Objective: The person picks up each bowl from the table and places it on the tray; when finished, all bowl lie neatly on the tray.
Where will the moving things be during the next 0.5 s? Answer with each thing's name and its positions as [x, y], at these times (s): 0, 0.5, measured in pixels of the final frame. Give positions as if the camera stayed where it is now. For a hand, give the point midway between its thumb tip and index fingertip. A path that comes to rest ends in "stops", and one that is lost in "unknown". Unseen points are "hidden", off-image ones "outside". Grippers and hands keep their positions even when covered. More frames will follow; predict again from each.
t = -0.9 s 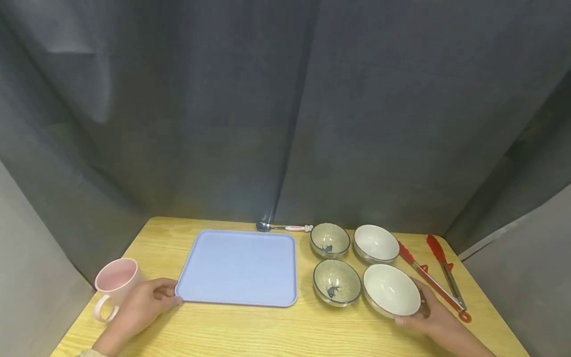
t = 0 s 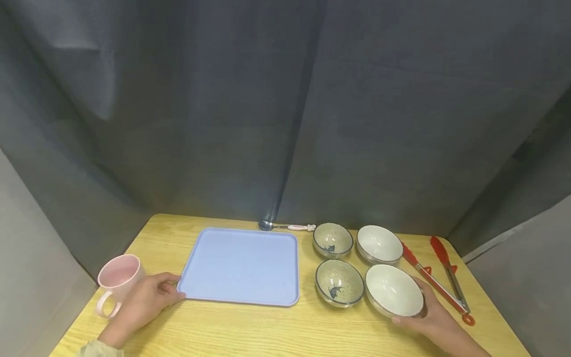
white bowl with dark rim: [394, 293] [387, 269]
right hand: [408, 290] [401, 268]

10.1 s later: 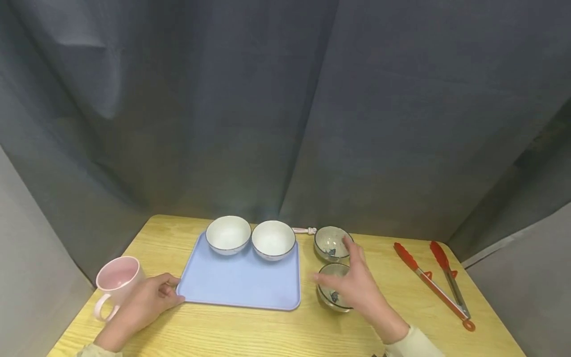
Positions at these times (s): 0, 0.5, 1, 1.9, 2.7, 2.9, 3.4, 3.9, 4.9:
gray-green bowl with blue fish: [337, 288] [337, 288] [341, 287] [341, 288] [306, 274] [283, 270] [238, 273] [219, 276] [217, 276]
right hand: [337, 252] [358, 277] [353, 287] [352, 287] [317, 273] [296, 270] [253, 273] [234, 274] [269, 259]

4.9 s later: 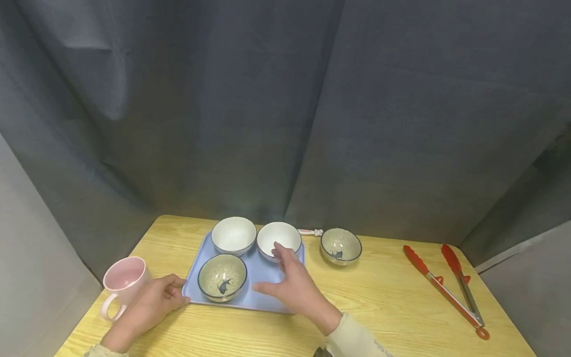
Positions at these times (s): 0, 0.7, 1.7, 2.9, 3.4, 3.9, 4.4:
gray-green bowl with blue fish: [341, 247] [341, 247] [341, 247] [340, 248] [307, 264] [276, 283] hidden
right hand: [274, 261] [351, 242] [354, 243] [349, 248] [320, 263] [290, 281] unknown

